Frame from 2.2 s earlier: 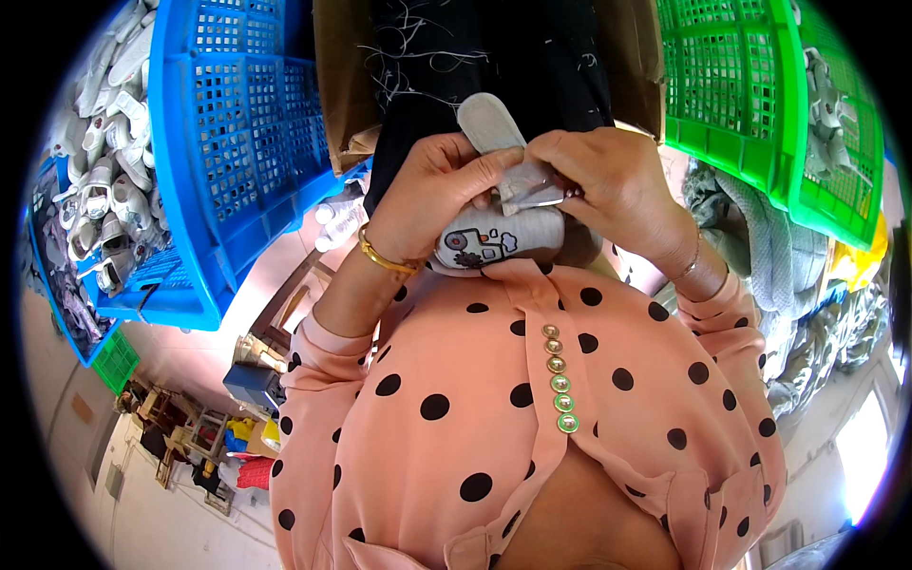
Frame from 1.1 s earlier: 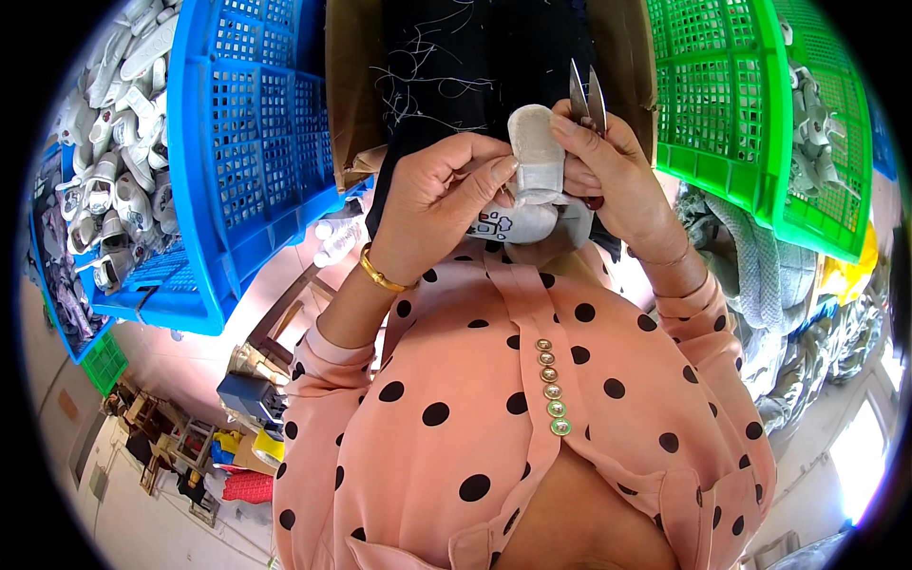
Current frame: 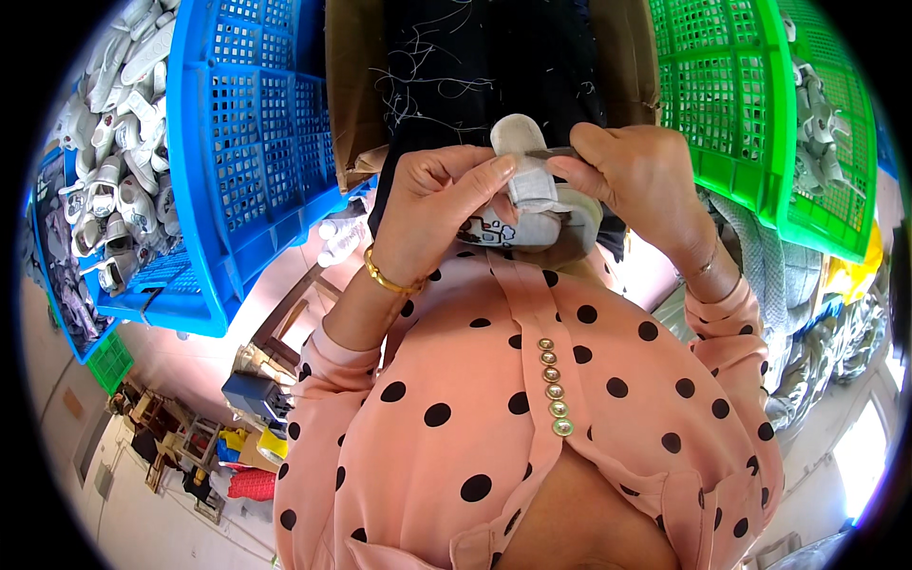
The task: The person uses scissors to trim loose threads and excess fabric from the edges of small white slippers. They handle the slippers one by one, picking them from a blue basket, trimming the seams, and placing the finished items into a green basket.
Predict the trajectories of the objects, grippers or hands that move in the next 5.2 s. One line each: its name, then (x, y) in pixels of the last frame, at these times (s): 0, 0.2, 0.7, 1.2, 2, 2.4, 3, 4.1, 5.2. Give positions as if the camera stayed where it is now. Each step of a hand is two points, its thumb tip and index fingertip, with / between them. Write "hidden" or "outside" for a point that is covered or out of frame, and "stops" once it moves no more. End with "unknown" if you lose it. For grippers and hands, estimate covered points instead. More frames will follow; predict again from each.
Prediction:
small white slipper with cartoon print: (530, 214) (530, 210) (547, 206) (571, 178) (570, 214) (533, 198) (531, 201) (525, 192) (525, 192)
metal thread snips: (559, 152) (581, 113) (592, 133) (634, 134) hidden hidden (566, 92) (592, 104) (575, 147)
left hand: (506, 164)/(519, 173) (506, 167)/(522, 175) (533, 171)/(541, 166) (533, 163)/(535, 150) (520, 184)/(526, 173) (501, 147)/(515, 151) (530, 152)/(528, 137) (527, 128)/(527, 134) (518, 136)/(521, 146)
right hand: (552, 172)/(600, 161) (554, 152)/(579, 132) (548, 148)/(555, 138) (572, 123)/(558, 109) (537, 166)/(532, 123) (531, 107)/(524, 120) (541, 94)/(517, 109) (577, 126)/(613, 126) (569, 165)/(616, 155)

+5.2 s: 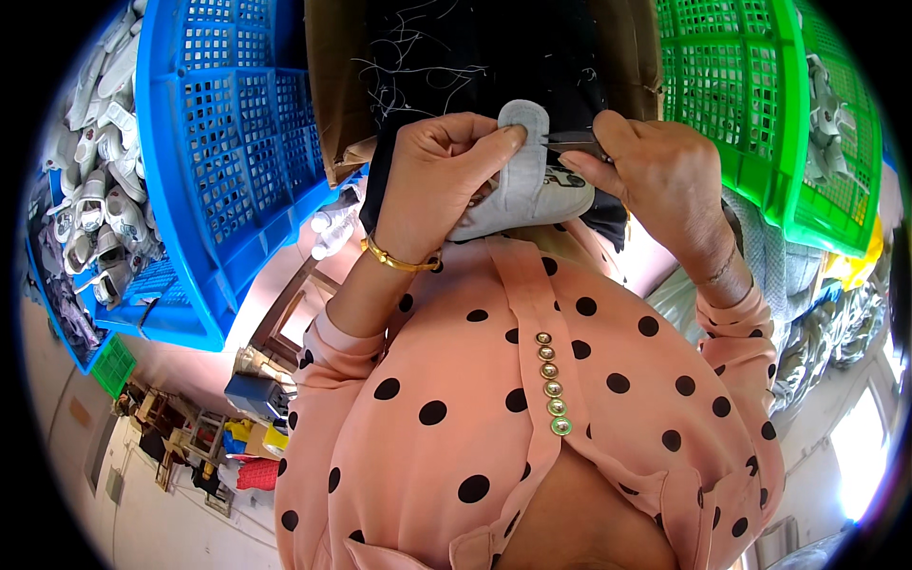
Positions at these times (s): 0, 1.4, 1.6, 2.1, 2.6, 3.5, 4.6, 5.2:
metal thread snips: (577, 142) (579, 161) (578, 160) (559, 163) (582, 144) (557, 162) (556, 133) (546, 99)
left hand: (515, 133)/(519, 142) (519, 140)/(522, 152) (516, 141)/(520, 155) (507, 142)/(508, 165) (500, 136)/(506, 152) (504, 140)/(507, 158) (509, 138)/(512, 148) (487, 174)/(491, 149)
right hand: (570, 162)/(621, 152) (574, 181)/(624, 170) (570, 181)/(621, 172) (541, 182)/(581, 178) (560, 166)/(612, 162) (556, 180)/(606, 170) (562, 123)/(579, 107) (524, 115)/(535, 141)

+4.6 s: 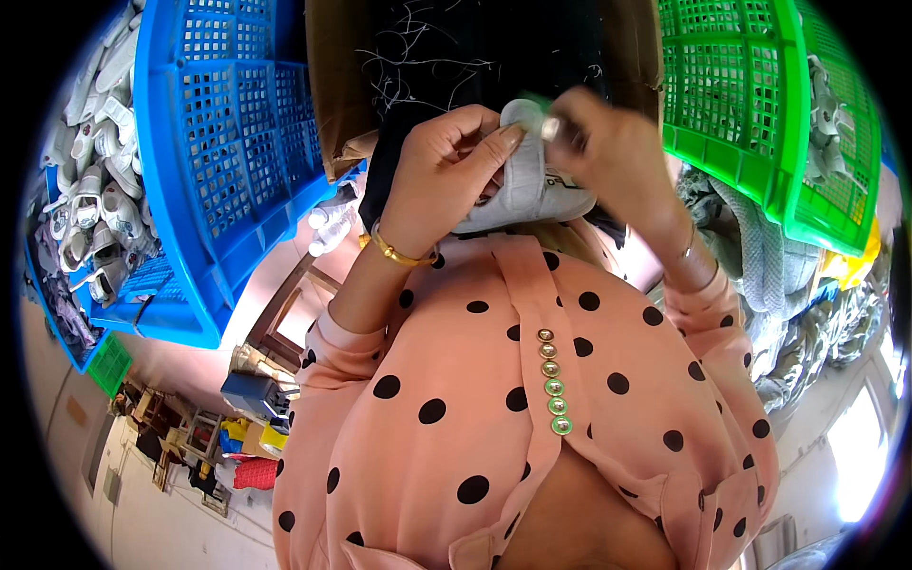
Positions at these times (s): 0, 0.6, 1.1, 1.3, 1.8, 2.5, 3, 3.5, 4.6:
small white slipper with cartoon print: (524, 192) (528, 180) (528, 184) (518, 178) (506, 179) (506, 174) (527, 117) (538, 128) (535, 169)
metal thread snips: (559, 128) (549, 94) (532, 94) (536, 90) (534, 147) (548, 129) (691, 116) (628, 122) (616, 165)
left hand: (513, 131)/(515, 142) (490, 168)/(495, 142) (500, 171)/(507, 151) (496, 153)/(490, 143) (494, 128)/(493, 134) (412, 115)/(408, 106) (503, 181)/(510, 166) (499, 196)/(511, 154) (486, 192)/(498, 178)
right hand: (564, 118)/(581, 102) (527, 109)/(538, 135) (514, 108)/(519, 134) (524, 104)/(532, 121) (529, 168)/(577, 154) (521, 145)/(549, 131) (653, 110)/(617, 99) (592, 127)/(589, 110) (592, 176)/(583, 142)

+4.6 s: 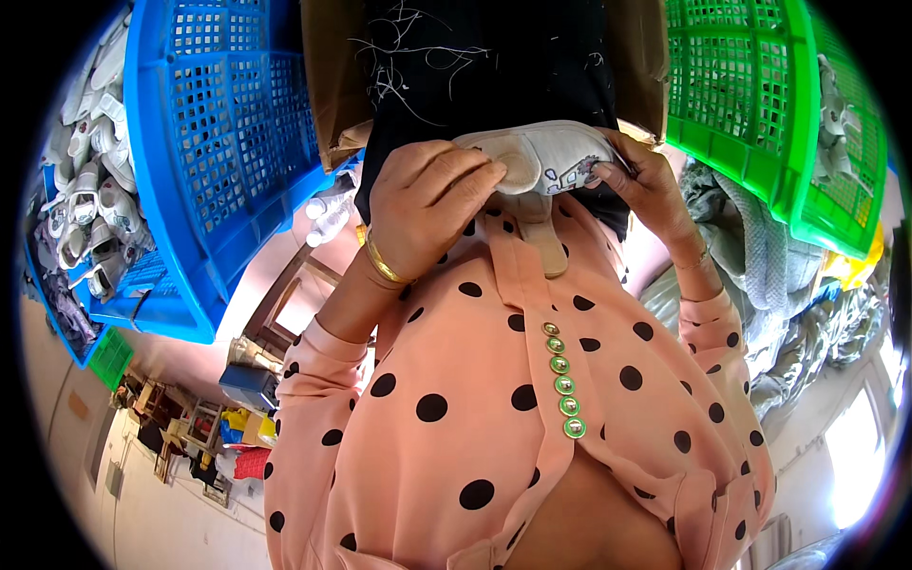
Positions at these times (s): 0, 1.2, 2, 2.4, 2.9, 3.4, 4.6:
small white slipper with cartoon print: (534, 160) (546, 169) (537, 168) (538, 170) (533, 164) (523, 157) (501, 216)
metal thread snips: (618, 157) (607, 156) (562, 130) (540, 128) (545, 117) (578, 133) (549, 176)
left hand: (484, 183)/(496, 169) (519, 154)/(530, 136) (504, 135)/(504, 131) (504, 135)/(503, 131) (462, 115)/(469, 112) (478, 168)/(492, 138) (482, 179)/(493, 173)
right hand: (594, 167)/(585, 133) (576, 172)/(584, 138) (563, 147)/(605, 133) (548, 139)/(579, 122) (542, 132)/(579, 117) (549, 158)/(565, 117) (536, 202)/(585, 180)

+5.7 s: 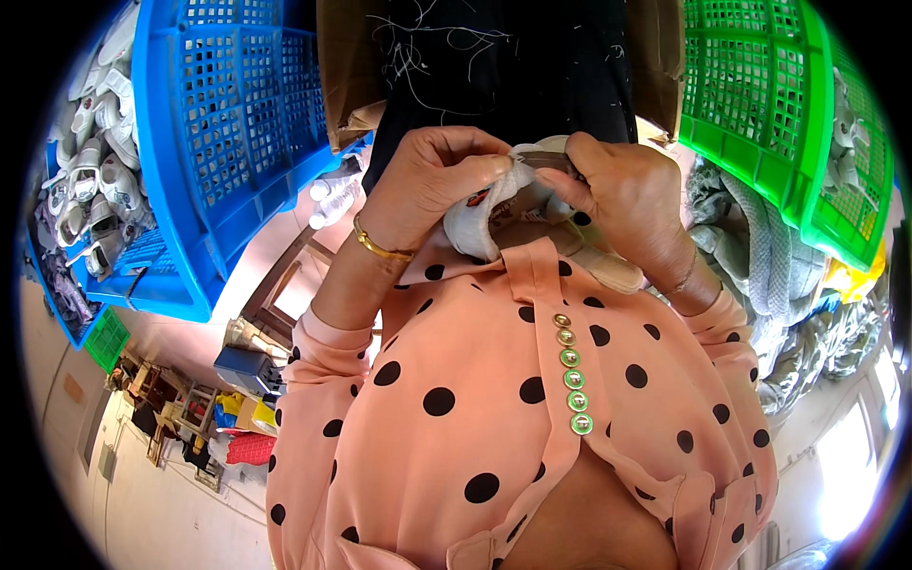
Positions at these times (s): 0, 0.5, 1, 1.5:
metal thread snips: (549, 160) (554, 159) (582, 125) (561, 126)
right hand: (540, 178)/(584, 168) (541, 177)/(591, 173) (550, 158)/(574, 136) (545, 138)/(554, 116)

